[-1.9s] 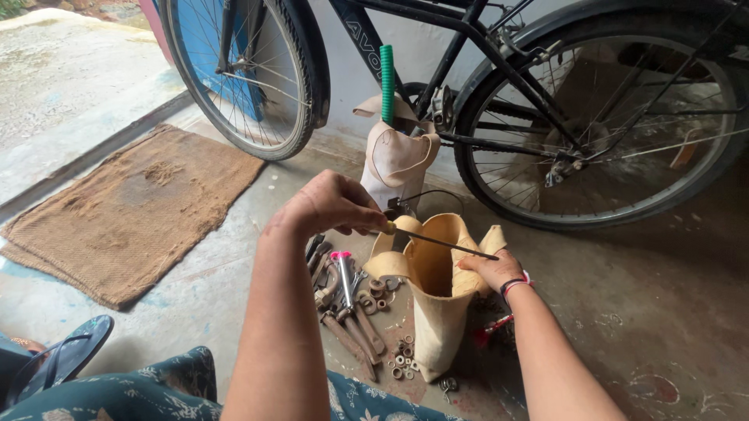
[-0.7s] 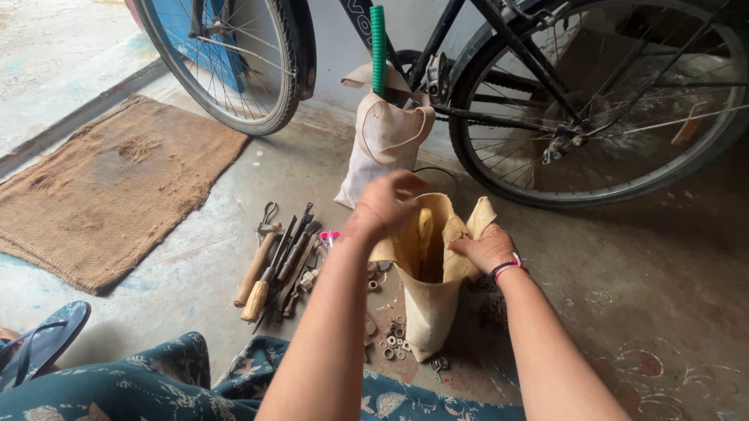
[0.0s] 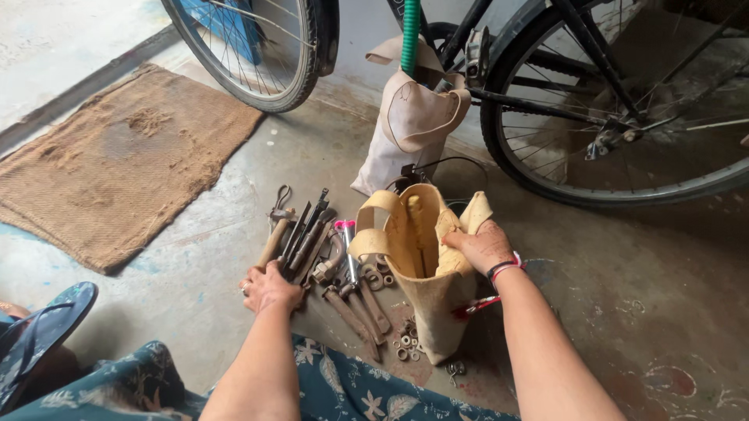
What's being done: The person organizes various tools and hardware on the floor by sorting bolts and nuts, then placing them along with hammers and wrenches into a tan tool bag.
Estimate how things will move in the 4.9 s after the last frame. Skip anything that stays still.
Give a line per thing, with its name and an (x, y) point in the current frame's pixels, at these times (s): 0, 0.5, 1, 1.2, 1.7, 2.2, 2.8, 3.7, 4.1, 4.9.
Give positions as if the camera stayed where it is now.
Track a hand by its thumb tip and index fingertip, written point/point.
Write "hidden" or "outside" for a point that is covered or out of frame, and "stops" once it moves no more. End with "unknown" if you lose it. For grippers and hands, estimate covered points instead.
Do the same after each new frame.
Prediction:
tan canvas tool bag: (433, 281) (428, 278) (436, 284) (441, 286) (445, 287) (447, 289) (434, 282) (428, 282) (440, 279) (466, 292)
wooden-handled metal tool: (284, 253) (284, 252) (270, 236) (278, 198) (399, 209) (438, 246) (401, 240) stops
wooden-handled claw hammer: (273, 241) (273, 241) (273, 241) (273, 241) (273, 241) (273, 241) (273, 241) (275, 226) (295, 140) (419, 227)
long flat metal file: hidden (248, 282) (248, 282) (248, 282) (248, 282) (248, 282) (248, 282) (252, 208) (257, 118) hidden
left hand: (298, 292)/(276, 261) (293, 283)/(269, 271) (270, 221)/(263, 228) (250, 193)/(264, 195) (395, 152)/(384, 157) (436, 235)/(426, 224) (300, 273)/(257, 257) (292, 260)/(279, 265) (297, 212)/(290, 190) (330, 239)/(351, 226)
right hand: (446, 239)/(453, 232) (443, 240)/(448, 233) (452, 242)/(461, 231) (458, 243)/(471, 226) (468, 244)/(484, 223) (467, 246)/(479, 231) (447, 239)/(458, 233) (435, 239)/(442, 230) (458, 235)/(472, 223) (498, 235)/(509, 217)

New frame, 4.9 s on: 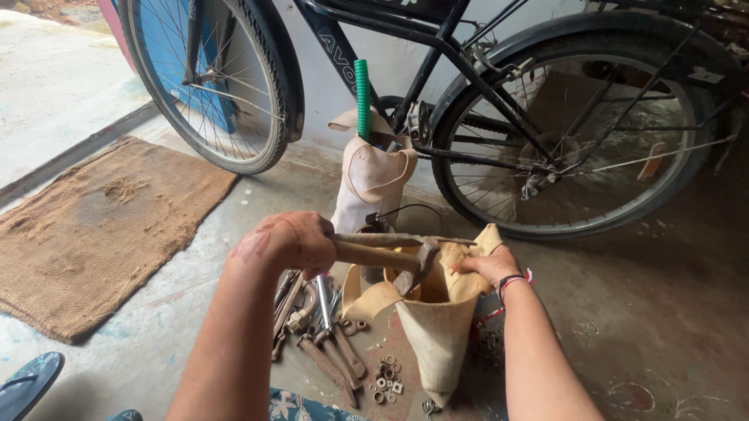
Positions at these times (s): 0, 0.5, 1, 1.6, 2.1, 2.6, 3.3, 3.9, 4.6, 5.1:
tan canvas tool bag: (435, 322) (451, 316) (442, 319) (442, 315) (448, 319) (451, 322) (450, 322) (448, 319) (441, 316) (430, 327)
wooden-handled claw hammer: (377, 257) (387, 266) (401, 268) (401, 270) (392, 264) (407, 321) (398, 247) (366, 240) (391, 166) (428, 232)
long flat metal file: (396, 240) hidden (461, 265) (476, 276) (431, 251) hidden hidden hidden hidden hidden
left hand: (307, 271)/(324, 261) (308, 274)/(312, 264) (352, 251)/(367, 236) (370, 232)/(386, 233) (352, 232)/(368, 226) (374, 260)/(393, 263) (354, 208)/(396, 207) (318, 218)/(362, 200) (325, 187)/(351, 147) (394, 262)/(408, 221)
right hand: (457, 267)/(465, 252) (479, 260)/(493, 245) (472, 259)/(480, 243) (478, 264)/(483, 251) (479, 266)/(491, 253) (475, 268)/(484, 254) (474, 267)/(481, 252) (476, 266)/(482, 253) (475, 262)/(541, 212) (461, 240)/(458, 216)

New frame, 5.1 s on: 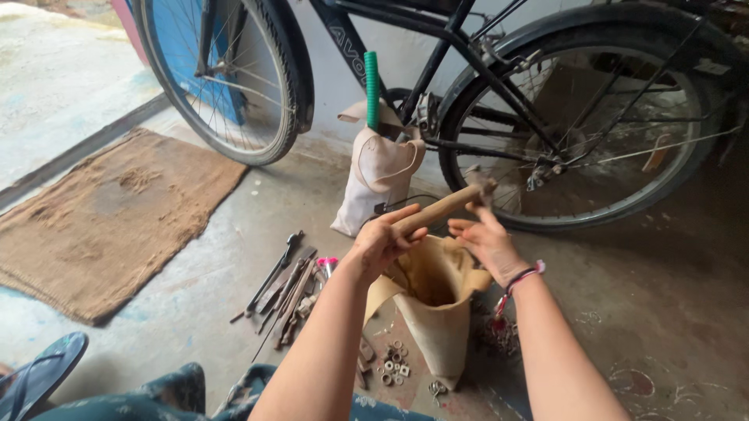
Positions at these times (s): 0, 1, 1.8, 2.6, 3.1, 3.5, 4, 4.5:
tan canvas tool bag: (435, 311) (378, 322) (412, 315) (425, 315) (415, 308) (419, 310) (438, 323) (429, 319)
wooden-handled claw hammer: (435, 210) (447, 253) (392, 195) (401, 210) (416, 230) (434, 254) (428, 258) (423, 262)
left hand: (401, 249)/(415, 209) (346, 300)/(319, 311) (414, 253)/(403, 241) (472, 288)/(459, 278) (480, 291)/(469, 283) (500, 307)/(490, 291) (431, 255)/(423, 248) (378, 262)/(366, 278)
right hand: (466, 228)/(464, 205) (478, 215)/(470, 217) (413, 167)/(429, 161) (413, 199)/(424, 191) (429, 240)/(433, 227) (455, 260)/(456, 255) (452, 258)/(453, 255) (449, 258)/(449, 254)

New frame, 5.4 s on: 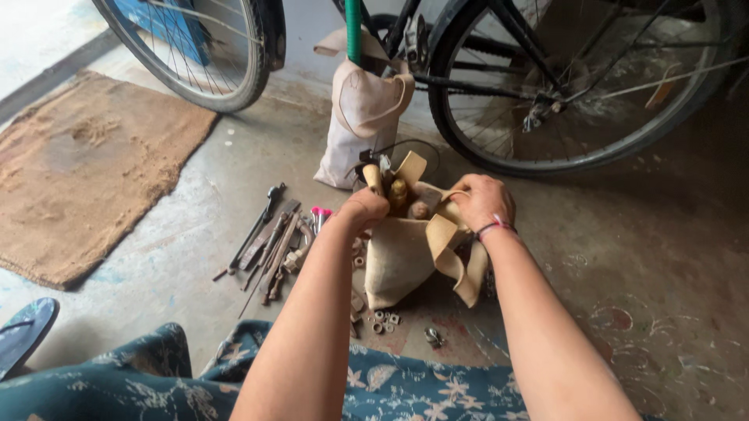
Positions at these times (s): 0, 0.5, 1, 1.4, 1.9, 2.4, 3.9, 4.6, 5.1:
tan canvas tool bag: (407, 246) (411, 252) (411, 251) (416, 248) (408, 250) (401, 233) stops
wooden-handled claw hammer: (423, 206) (438, 216) (443, 211) (448, 206) hidden hidden hidden hidden hidden
flat metal bar and thin rod: hidden hidden hidden hidden hidden (287, 210) (303, 211) (320, 152) (385, 178)
left hand: (383, 206)/(385, 204) (393, 217)/(398, 217) (394, 216)/(397, 217) (393, 207)/(392, 211) (398, 208)/(396, 203) (302, 219)/(301, 216) (289, 202)/(284, 217) (291, 139)/(282, 163) (378, 177)/(364, 194)
right hand: (452, 196)/(456, 189) (445, 219)/(449, 205) (423, 221)/(444, 197) (474, 192)/(468, 161) (427, 213)/(426, 200) (429, 214)/(438, 174) (417, 214)/(426, 175) (421, 219)/(430, 175) (424, 220)/(432, 177)

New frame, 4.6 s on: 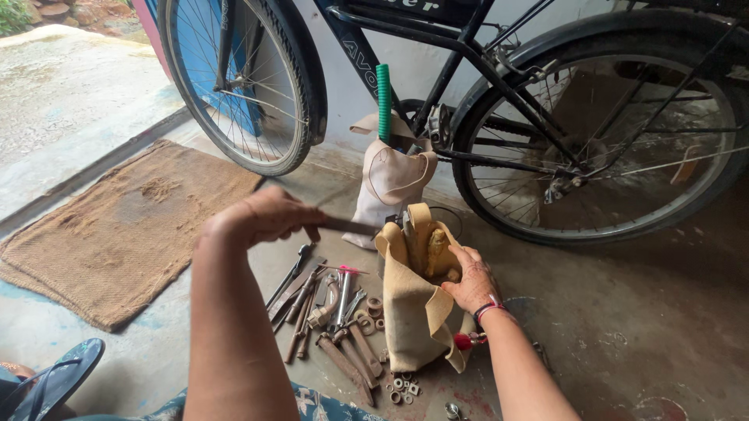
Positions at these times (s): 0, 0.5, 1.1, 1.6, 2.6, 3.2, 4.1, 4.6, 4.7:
flat metal bar and thin rod: (348, 226) (405, 250) (412, 235) hidden hidden hidden hidden hidden hidden
curved metal tap pipe: (325, 304) (325, 304) (325, 304) (325, 304) (325, 304) (329, 307) (323, 291) (354, 224) (373, 221)
left hand: (322, 215)/(314, 235) (399, 249)/(386, 264) (379, 248)/(377, 249) (412, 218)/(415, 210) (325, 342)/(305, 322) (338, 331)/(316, 313) (343, 304)/(325, 305) (322, 210)/(334, 224) (344, 201)/(355, 219)

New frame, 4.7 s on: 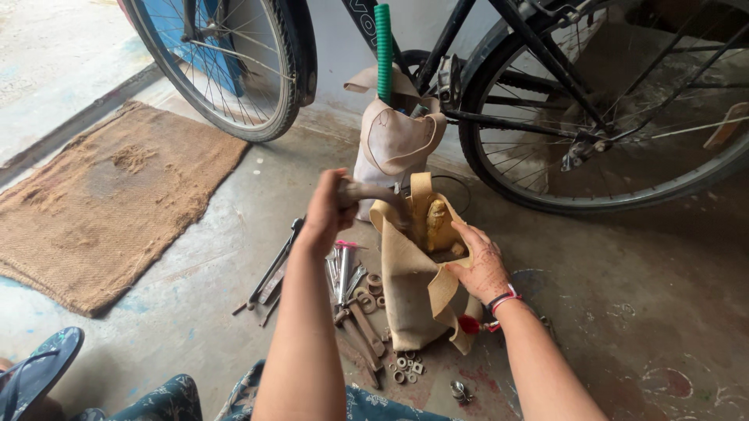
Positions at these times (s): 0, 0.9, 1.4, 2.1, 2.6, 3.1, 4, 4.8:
tan canvas tool bag: (419, 277) (432, 277) (441, 287) (447, 288) (441, 286) (434, 274) (429, 272) (428, 278)
long rusty bolts: hidden (296, 306) (296, 306) (296, 306) (296, 306) (296, 306) (306, 291) (442, 238)
left hand: (339, 171)/(352, 192) (426, 215)/(406, 203) (433, 256)/(442, 233) (452, 261)/(452, 236) (441, 246)/(437, 225) (337, 274)/(316, 259) (307, 321)/(298, 320) (408, 218)/(396, 215)
right hand: (450, 268)/(455, 223) (472, 269)/(462, 221) (480, 249)/(479, 213) (471, 267)/(479, 237) (471, 256)/(477, 228) (456, 253)/(469, 231) (450, 247)/(463, 231) (450, 249)/(463, 231)

